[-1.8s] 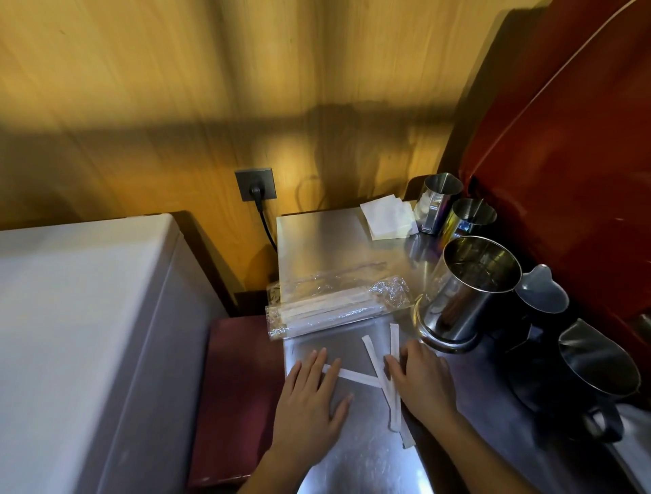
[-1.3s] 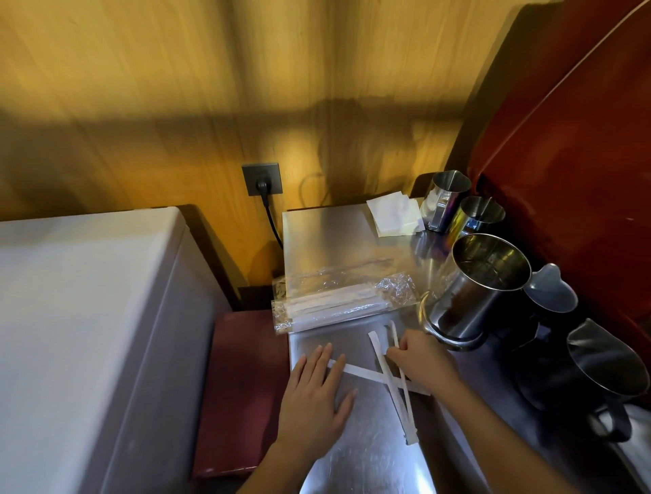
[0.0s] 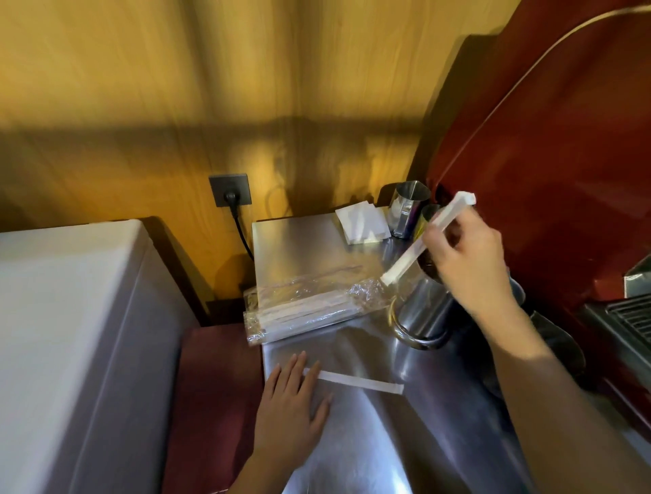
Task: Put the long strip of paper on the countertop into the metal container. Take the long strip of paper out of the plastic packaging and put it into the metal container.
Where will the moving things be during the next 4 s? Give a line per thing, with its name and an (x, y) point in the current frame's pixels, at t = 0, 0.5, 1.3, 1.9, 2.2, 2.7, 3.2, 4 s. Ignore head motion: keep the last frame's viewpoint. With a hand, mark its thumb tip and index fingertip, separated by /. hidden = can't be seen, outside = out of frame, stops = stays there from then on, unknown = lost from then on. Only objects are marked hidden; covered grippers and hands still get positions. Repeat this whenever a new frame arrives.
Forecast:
pair of white paper-wrapped straws: (427, 238) (434, 267) hidden hidden hidden hidden hidden hidden
single white paper-wrapped straw: (354, 381) (354, 381) (351, 377) (411, 249) (469, 218) (424, 264) stops
bundle of white paper-wrapped straws: (308, 314) (308, 314) (308, 314) (308, 314) (308, 314) (308, 314) (315, 309) (319, 332)
left hand: (327, 402)/(316, 379) (327, 402)/(317, 380) (328, 400)/(314, 369) (327, 403)/(311, 380) (327, 403)/(313, 381) (327, 404)/(313, 381) (313, 324)/(309, 309) (300, 340)/(298, 323)
right hand: (428, 224)/(431, 229) (431, 256)/(441, 261) (356, 381)/(353, 371) (402, 252)/(400, 253) (459, 217)/(458, 215) (417, 239)/(424, 247) (336, 303)/(333, 294) (338, 329)/(334, 309)

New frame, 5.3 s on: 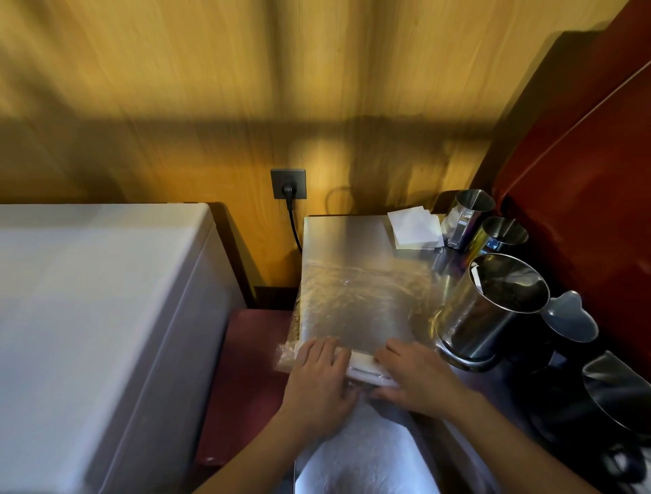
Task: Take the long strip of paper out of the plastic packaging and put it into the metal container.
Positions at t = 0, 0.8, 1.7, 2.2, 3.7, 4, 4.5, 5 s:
bundle of white paper-wrapped straws: (353, 365) (353, 367) (349, 404) (335, 406) (463, 334) (458, 362) (462, 357) (461, 348)
clear plastic packaging bag: (358, 322) (359, 314) (346, 342) (337, 319) (372, 275) (367, 294) (372, 298) (371, 306)
left hand: (356, 388)/(346, 367) (330, 375)/(340, 368) (347, 419)/(354, 397) (364, 320)/(388, 294) (368, 199)/(361, 200) (353, 210)/(350, 216) (371, 236)/(361, 219) (371, 243)/(366, 252)
right hand: (371, 387)/(379, 359) (395, 392)/(385, 375) (390, 339)/(420, 325) (377, 315)/(372, 315) (521, 290)/(516, 292) (512, 295)/(509, 297) (507, 312)/(504, 302) (519, 287)/(511, 288)

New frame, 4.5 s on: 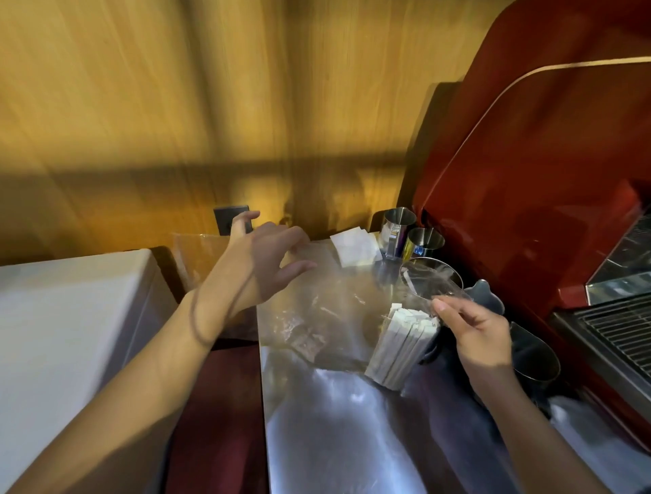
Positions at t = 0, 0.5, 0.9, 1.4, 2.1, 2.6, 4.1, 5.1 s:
bundle of white paper-wrapped straws: (402, 346) (397, 337) (369, 340) (331, 353) (348, 341) (385, 300) (564, 281) (453, 275)
clear plastic packaging bag: (321, 310) (321, 316) (313, 319) (316, 309) (330, 295) (363, 235) (570, 176) (510, 189)
left hand: (313, 255)/(302, 242) (314, 262)/(311, 270) (318, 257)/(314, 267) (320, 251)/(317, 256) (370, 247)/(362, 253) (414, 178)/(405, 185) (533, 90)/(536, 97) (431, 124)/(434, 134)
right hand: (432, 303)/(428, 295) (432, 279)/(424, 280) (433, 279)/(426, 274) (426, 284)/(419, 280) (423, 319)/(422, 314) (465, 325)/(465, 322) outside (526, 276)/(531, 268)

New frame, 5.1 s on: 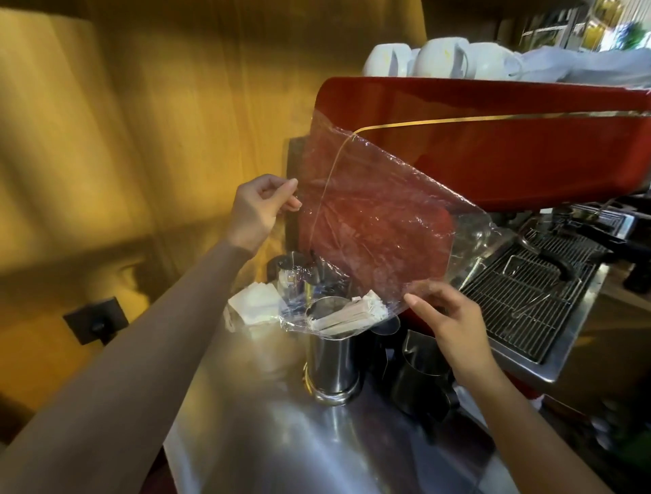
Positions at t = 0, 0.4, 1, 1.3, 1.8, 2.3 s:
bundle of white paper-wrapped straws: (351, 317) (350, 314) (334, 301) (328, 304) (319, 317) (317, 319)
clear plastic packaging bag: (370, 229) (365, 221) (291, 227) (267, 233) (268, 227) (268, 236)
left hand: (292, 185)/(297, 194) (270, 246)/(272, 245) (224, 273)/(225, 274) (215, 287)/(217, 287) (212, 284)/(216, 282) (224, 300)/(217, 301)
right hand: (404, 296)/(405, 289) (409, 284)/(405, 282) (351, 228)/(347, 231) (337, 247)/(335, 254) (347, 244)/(344, 246) (342, 254)/(341, 255)

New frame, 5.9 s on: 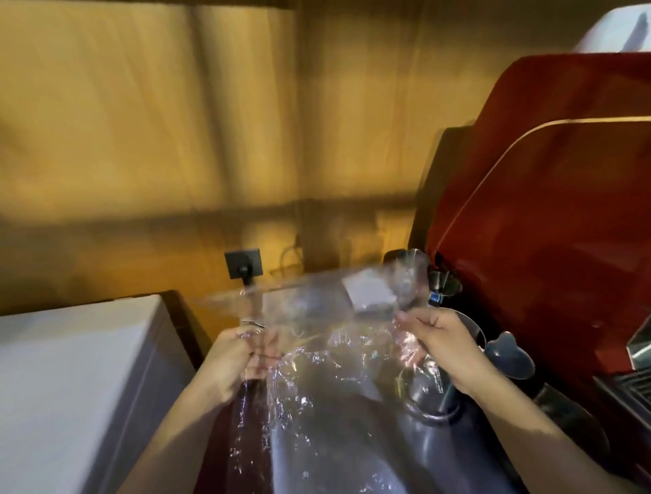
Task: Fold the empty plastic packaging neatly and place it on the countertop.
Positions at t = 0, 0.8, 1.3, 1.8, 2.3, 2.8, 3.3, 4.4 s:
clear plastic packaging bag: (331, 351) (323, 332) (325, 343) (327, 371) (302, 365) (284, 373) (316, 349) (323, 354)
left hand: (274, 333)/(277, 339) (249, 323)/(255, 320) (229, 342)/(233, 349) (245, 347)/(256, 314) (245, 340)/(244, 278) (209, 276)/(239, 254) (299, 354)/(293, 341) (271, 345)/(274, 356)
right hand: (392, 316)/(389, 330) (398, 327)/(387, 319) (404, 331)/(398, 332) (387, 337)/(376, 300) (375, 317)/(371, 279) (333, 330)/(335, 326) (347, 318)/(351, 314) (370, 348)/(359, 340)

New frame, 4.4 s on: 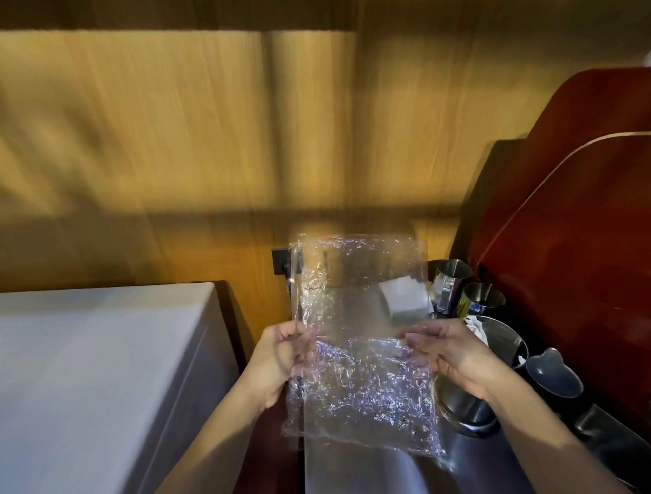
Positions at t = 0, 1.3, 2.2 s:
clear plastic packaging bag: (362, 344) (365, 441) (362, 425)
left hand: (314, 330)/(317, 340) (362, 430)/(359, 420) (337, 431)/(327, 410)
right hand: (407, 343)/(397, 336) (373, 394)/(352, 344) (379, 420)/(372, 408)

